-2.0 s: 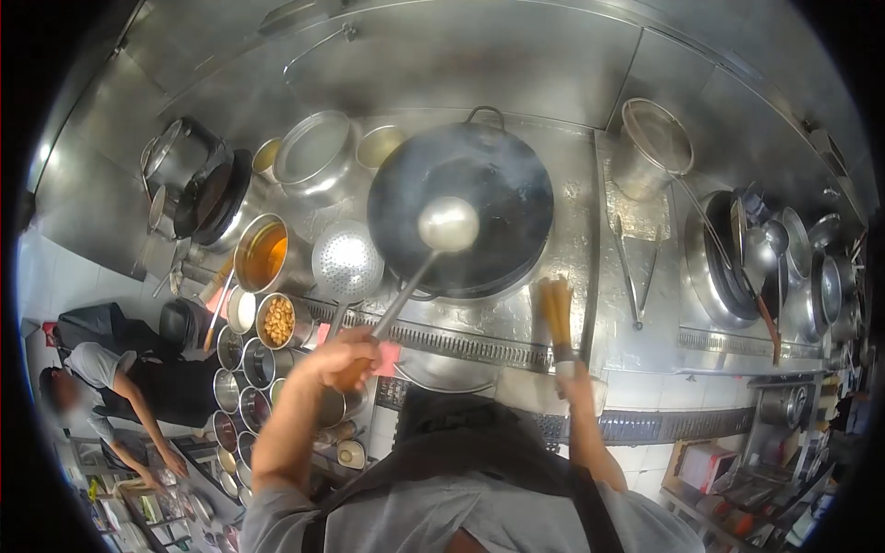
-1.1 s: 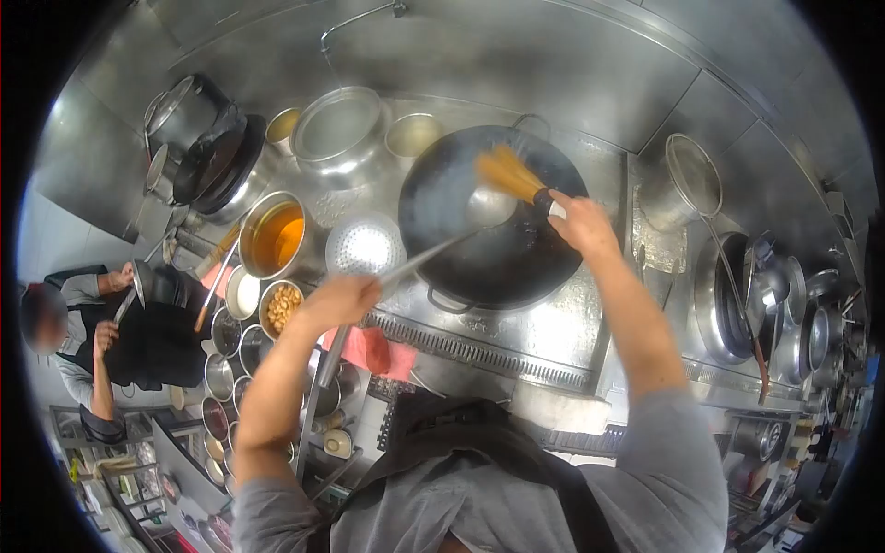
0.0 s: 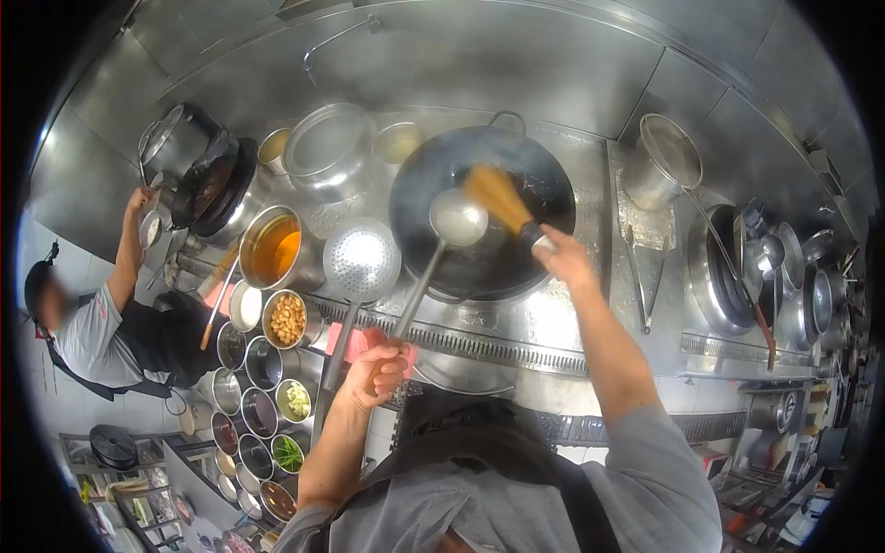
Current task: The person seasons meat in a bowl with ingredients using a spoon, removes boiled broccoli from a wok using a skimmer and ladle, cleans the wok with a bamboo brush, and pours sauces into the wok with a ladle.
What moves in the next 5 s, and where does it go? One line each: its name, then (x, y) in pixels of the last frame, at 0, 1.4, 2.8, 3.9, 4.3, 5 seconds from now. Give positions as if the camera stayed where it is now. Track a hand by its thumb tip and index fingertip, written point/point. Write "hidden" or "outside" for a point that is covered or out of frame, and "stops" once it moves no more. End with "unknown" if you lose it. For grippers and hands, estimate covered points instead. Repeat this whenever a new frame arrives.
long steel ladle with wooden handle: (431, 267) (567, 307) (571, 321) stops
bamboo wok brush: (507, 209) (624, 234) (463, 230) (444, 238) (440, 191) (447, 241)
folded red cloth: (379, 354) (379, 354) (369, 348) (453, 298) (443, 296) (420, 287)
left hand: (394, 346)/(403, 348) (538, 365)/(535, 339) (381, 350)/(365, 332) (465, 288)/(459, 283) (453, 289)/(447, 278) (429, 286)/(427, 276)
right hand: (538, 245)/(544, 223) (628, 324)/(647, 298) (499, 236)/(500, 215) (486, 261)/(486, 237) (472, 221)/(474, 203) (494, 259)/(489, 234)

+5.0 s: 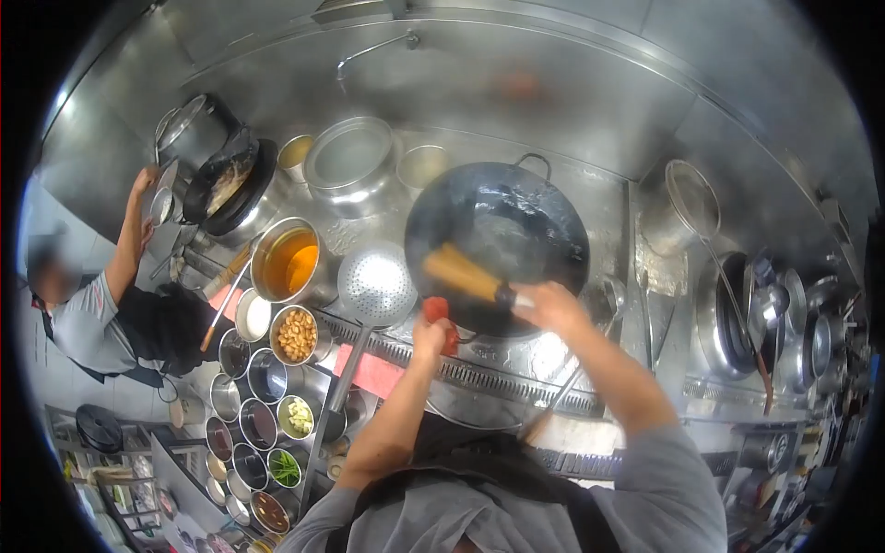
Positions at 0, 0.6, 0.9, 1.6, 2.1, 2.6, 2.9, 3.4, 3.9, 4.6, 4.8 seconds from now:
long steel ladle with wooden handle: (575, 371) (575, 371) (575, 371) (575, 371) (575, 371) (575, 371) (575, 371) (575, 371) (575, 371) (404, 273) (319, 280)
bamboo wok brush: (473, 279) (546, 303) (505, 325) (606, 296) (569, 201) (582, 176) (491, 281) (637, 298) (587, 389) stops
large black wok: (496, 247) (480, 242) (508, 234) (490, 247) (499, 246) (491, 245) stops
folded red cloth: (441, 322) (402, 302) (428, 303) (421, 313) (463, 331) (424, 357) (399, 377) (391, 385) stops
left hand: (450, 320)/(447, 309) (399, 307)/(369, 256) (417, 310)/(388, 254) (427, 319)/(391, 283) (468, 330)/(437, 317) (427, 341)/(416, 332) (409, 376)/(383, 353) (393, 394)/(360, 375) (382, 511)/(361, 498) (384, 510)/(374, 505) (369, 486)/(362, 481)
right hand: (520, 302)/(516, 276) (590, 355)/(596, 329) (546, 379)/(551, 351) (627, 346)/(634, 325) (563, 227)/(575, 223) (593, 218)/(599, 190) (531, 299)/(525, 274) (622, 355)/(644, 337) (544, 414)/(565, 396) (441, 360)/(437, 322) (373, 313)/(357, 286)

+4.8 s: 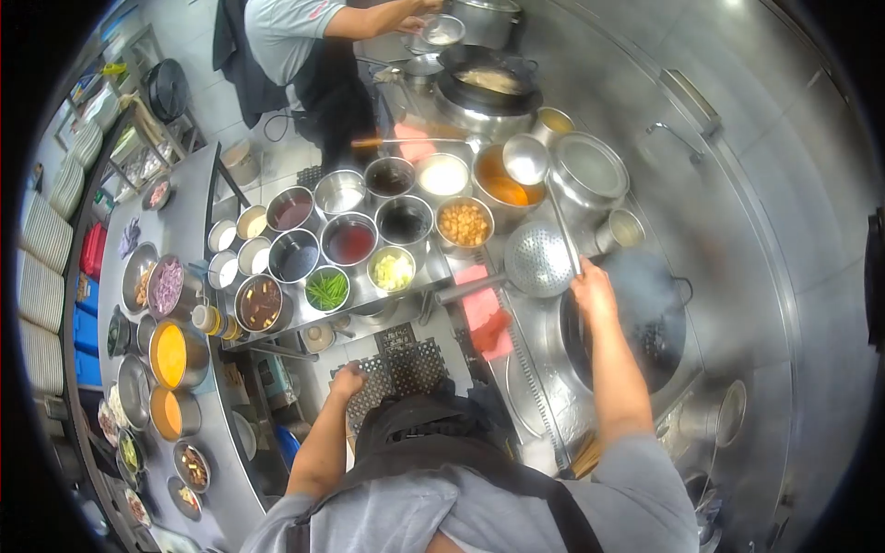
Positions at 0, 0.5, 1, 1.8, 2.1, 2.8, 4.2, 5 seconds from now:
long steel ladle with wooden handle: (561, 221) (568, 227) (642, 349) hidden hidden (312, 229) (284, 240) (618, 362)
left hand: (365, 373)/(358, 365) (361, 437)/(351, 435) (316, 413)/(314, 404) (230, 496)/(229, 491) (234, 492)/(232, 490) (230, 484)/(220, 484) (238, 482)/(222, 478) (340, 394)/(341, 380)
right hand: (579, 277)/(583, 252) (575, 286)/(576, 264) (617, 395)/(629, 384) (475, 340)/(467, 342) (358, 339)/(359, 327) (334, 263)/(331, 236) (301, 264)/(300, 261) (606, 430)/(614, 405)

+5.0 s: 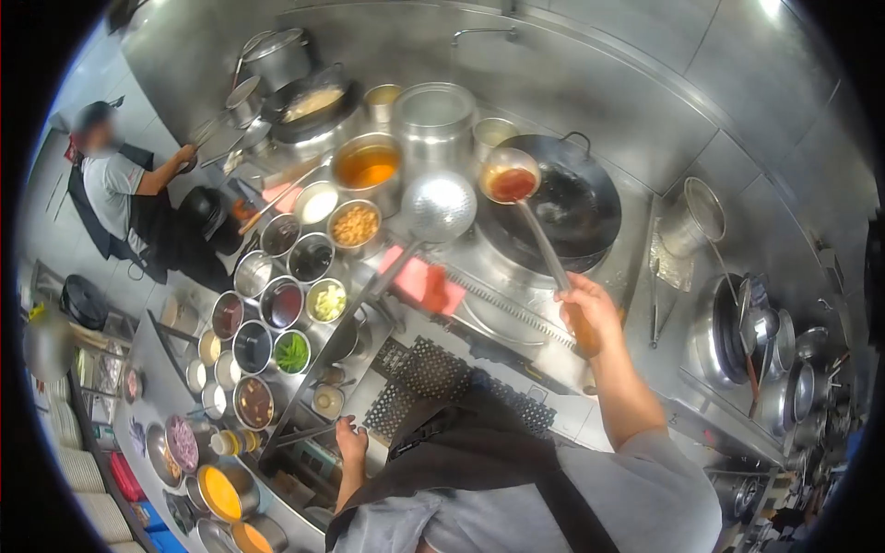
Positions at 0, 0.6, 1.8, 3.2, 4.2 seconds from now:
long steel ladle with wooden handle: (536, 232) (611, 213) (432, 124) (435, 97) (331, 214)
left hand: (360, 427)/(352, 415) (391, 405)/(389, 407) (353, 407)/(356, 405) (342, 418)/(343, 422) (307, 223)/(305, 225)
right hand: (564, 292)/(560, 268) (609, 304)/(621, 280) (445, 137)/(448, 140) (436, 130)/(440, 125) (351, 257)/(355, 238)

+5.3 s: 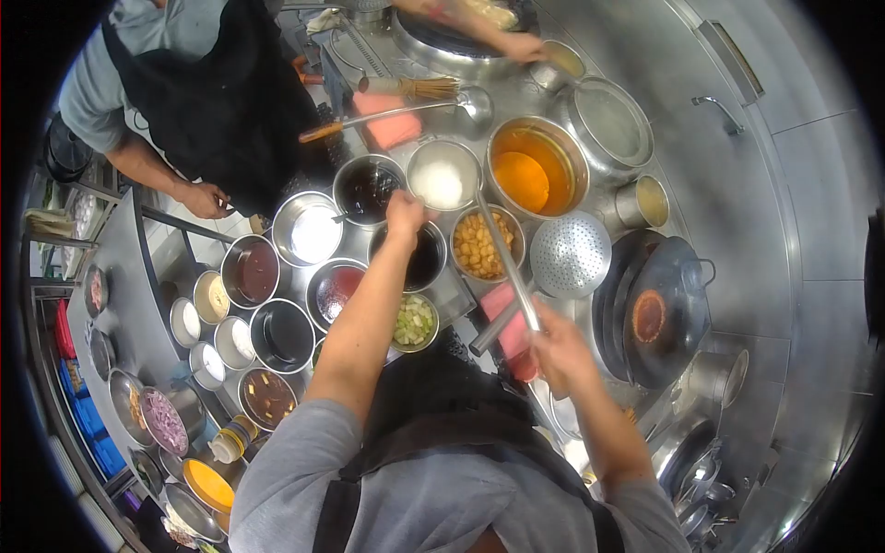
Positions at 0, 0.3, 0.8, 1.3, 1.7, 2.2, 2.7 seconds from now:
long steel ladle with wooden handle: (498, 243) (497, 239) (500, 232) (496, 243) (503, 244) (520, 256) (669, 374)
left hand: (422, 195)/(417, 196) (420, 196)/(415, 197) (421, 195)/(417, 195) (420, 196)/(416, 196) (414, 241)/(409, 233) (412, 303)/(412, 294) (494, 351)/(493, 344)
right hand: (526, 334)/(530, 294) (534, 332)/(535, 291) (532, 332)/(540, 291) (525, 329)/(528, 295) (534, 339)/(535, 302) (557, 352)/(551, 315) (656, 446)/(654, 419)

